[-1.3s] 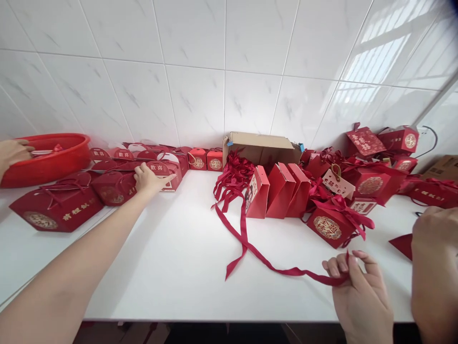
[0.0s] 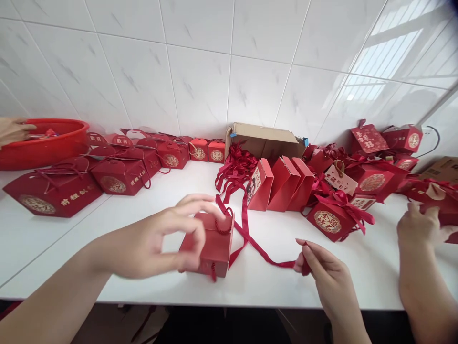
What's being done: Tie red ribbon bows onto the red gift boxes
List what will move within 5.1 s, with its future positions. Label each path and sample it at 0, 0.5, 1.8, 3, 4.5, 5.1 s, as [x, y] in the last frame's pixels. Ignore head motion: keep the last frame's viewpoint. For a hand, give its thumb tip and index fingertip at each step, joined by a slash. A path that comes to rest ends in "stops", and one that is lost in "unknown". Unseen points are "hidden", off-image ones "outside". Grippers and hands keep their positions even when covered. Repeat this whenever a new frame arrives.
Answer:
red gift box with rope handles: [209, 245] [211, 245] [224, 255] [219, 252] [223, 269] [223, 268]
red satin ribbon: [263, 255] [266, 255] [247, 240] [254, 245] [210, 231] [212, 229]
left hand: [202, 251]/[192, 258] [214, 231]/[221, 237] [235, 245]/[245, 233] [193, 223]/[192, 207] [204, 222]/[208, 235] [207, 225]/[213, 228]
right hand: [303, 248]/[295, 242] [303, 244]/[305, 243] [248, 233]/[258, 238] [246, 201]/[241, 216] [217, 230]/[218, 239] [220, 235]/[227, 240]

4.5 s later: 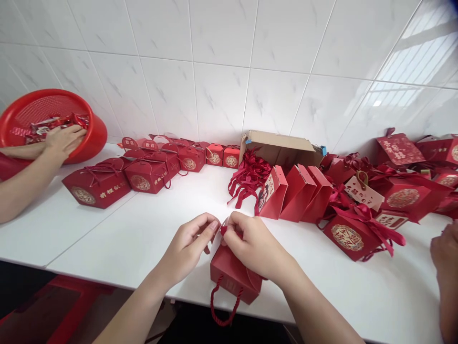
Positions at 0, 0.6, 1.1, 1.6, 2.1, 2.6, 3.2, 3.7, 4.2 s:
red gift box with rope handles: [235, 269] [235, 267] [247, 257] [250, 258] [252, 259] [250, 259] [247, 262] stops
red satin ribbon: [223, 231] [225, 230] [227, 229] [247, 230] [249, 241] [253, 241] [249, 244] [247, 248] [250, 249]
left hand: [218, 222]/[221, 235] [221, 225]/[226, 229] [216, 234]/[212, 240] [225, 228]/[226, 221] [220, 224]/[219, 239] [204, 219]/[197, 222] [210, 230]/[200, 239] [212, 230]/[205, 241] [214, 222]/[206, 236]
right hand: [230, 231]/[230, 240] [232, 237]/[239, 242] [237, 238]/[233, 227] [267, 266]/[275, 246] [286, 256]/[297, 279] [305, 268]/[314, 265] [296, 246]/[321, 275] [277, 267]/[277, 255] [289, 247]/[289, 245]

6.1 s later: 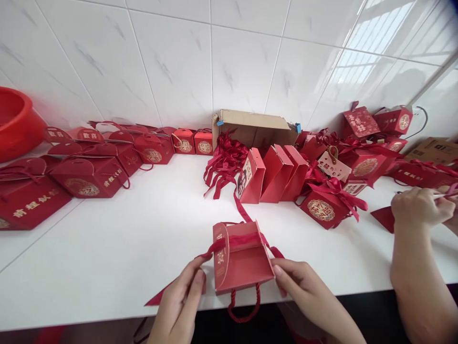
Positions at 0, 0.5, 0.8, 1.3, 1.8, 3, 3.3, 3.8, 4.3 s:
red gift box with rope handles: [241, 256] [241, 256] [241, 257] [245, 271] [259, 343] hidden hidden hidden outside
red satin ribbon: [241, 240] [240, 240] [241, 240] [244, 245] [255, 277] [233, 282] [234, 292] [234, 294] [266, 188]
left hand: [203, 275]/[209, 263] [197, 254]/[193, 228] [175, 241]/[185, 223] [160, 215]/[168, 210] [199, 151]/[211, 156] [184, 154]/[177, 141] [182, 141]/[189, 132] [194, 146]/[204, 141] [259, 193]/[260, 205]
right hand: [274, 270]/[275, 293] [287, 245]/[281, 231] [304, 232]/[295, 227] [321, 207]/[314, 198] [303, 170]/[294, 169] [318, 159]/[307, 161] [317, 154]/[308, 152] [320, 150]/[317, 149] [274, 182]/[257, 179]

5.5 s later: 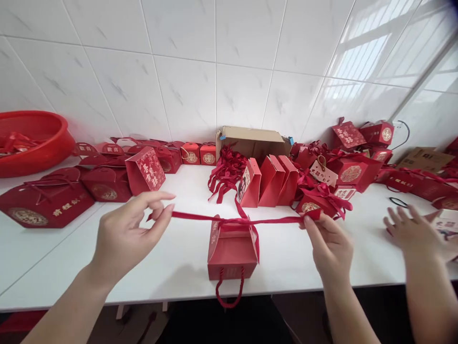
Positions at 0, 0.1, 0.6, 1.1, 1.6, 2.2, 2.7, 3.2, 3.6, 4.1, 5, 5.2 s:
red satin ribbon: [236, 222] [234, 228] [234, 233] [233, 233] [235, 233] [234, 236] [237, 234] [247, 222] [236, 220] [231, 224] [222, 229] [230, 217]
left hand: [166, 220]/[168, 204] [162, 227]/[164, 216] [195, 230]/[199, 222] [223, 235]/[225, 227] [225, 235]/[215, 227] [222, 237]/[197, 245] [228, 234]/[218, 217] [237, 217]/[239, 217] [228, 216]/[223, 211] [220, 220]/[215, 210] [230, 213]/[219, 237] [242, 193]/[246, 203]
right hand: [305, 219]/[303, 221] [310, 229]/[310, 232] [280, 238]/[280, 211] [243, 259]/[240, 218] [251, 242]/[249, 217] [257, 240]/[267, 248] [258, 231]/[265, 250] [259, 225]/[256, 230] [238, 224]/[230, 227] [235, 223]/[235, 232] [225, 232]/[219, 235] [222, 230]/[223, 239]

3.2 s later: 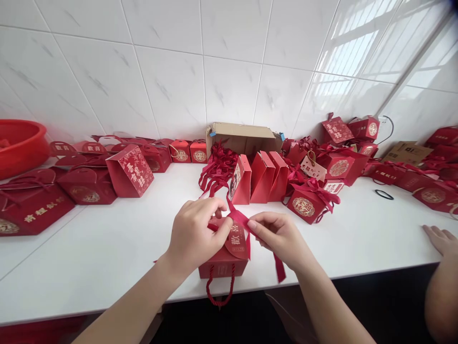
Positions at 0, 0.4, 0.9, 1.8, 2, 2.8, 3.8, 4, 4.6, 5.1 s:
red gift box with rope handles: [225, 249] [222, 250] [219, 246] [212, 251] [212, 248] [216, 246] [219, 248] [218, 248] [220, 259] [219, 260]
red satin ribbon: [235, 221] [224, 219] [219, 223] [208, 230] [217, 216] [215, 223] [220, 218] [220, 222] [225, 244] [224, 248]
left hand: [224, 216]/[226, 216] [214, 215]/[209, 211] [207, 220]/[201, 210] [214, 213]/[204, 239] [227, 191]/[232, 201] [207, 230]/[209, 232] [212, 223]/[209, 220] [215, 233]/[218, 226] [216, 238]/[225, 244] [217, 240]/[227, 244]
right hand: [246, 223]/[244, 229] [225, 223]/[217, 227] [223, 223]/[223, 232] [212, 232]/[206, 236] [209, 230]/[210, 240] [218, 225]/[210, 223] [219, 226]/[216, 234] [219, 226]/[214, 233] [240, 237]/[234, 230] [234, 247]/[227, 232]

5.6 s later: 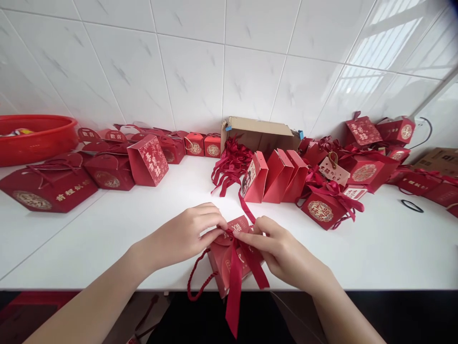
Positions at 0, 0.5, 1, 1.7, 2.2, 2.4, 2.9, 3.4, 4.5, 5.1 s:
red satin ribbon: [235, 244] [233, 245] [232, 248] [240, 239] [240, 239] [240, 241] [242, 241] stops
left hand: [221, 228]/[229, 236] [223, 234]/[225, 239] [227, 248]/[223, 251] [240, 230]/[219, 236] [241, 235]/[219, 241] [242, 240]/[226, 245] [244, 236]/[239, 243] [245, 238]/[236, 242] [243, 236]/[217, 241] [244, 238]/[215, 238]
right hand: [258, 242]/[231, 235] [251, 243]/[230, 245] [249, 249]/[229, 253] [257, 236]/[248, 239] [262, 231]/[263, 240] [265, 230]/[273, 240] [266, 230]/[274, 238] [268, 234]/[266, 227] [249, 234]/[260, 251] [252, 226]/[261, 249]

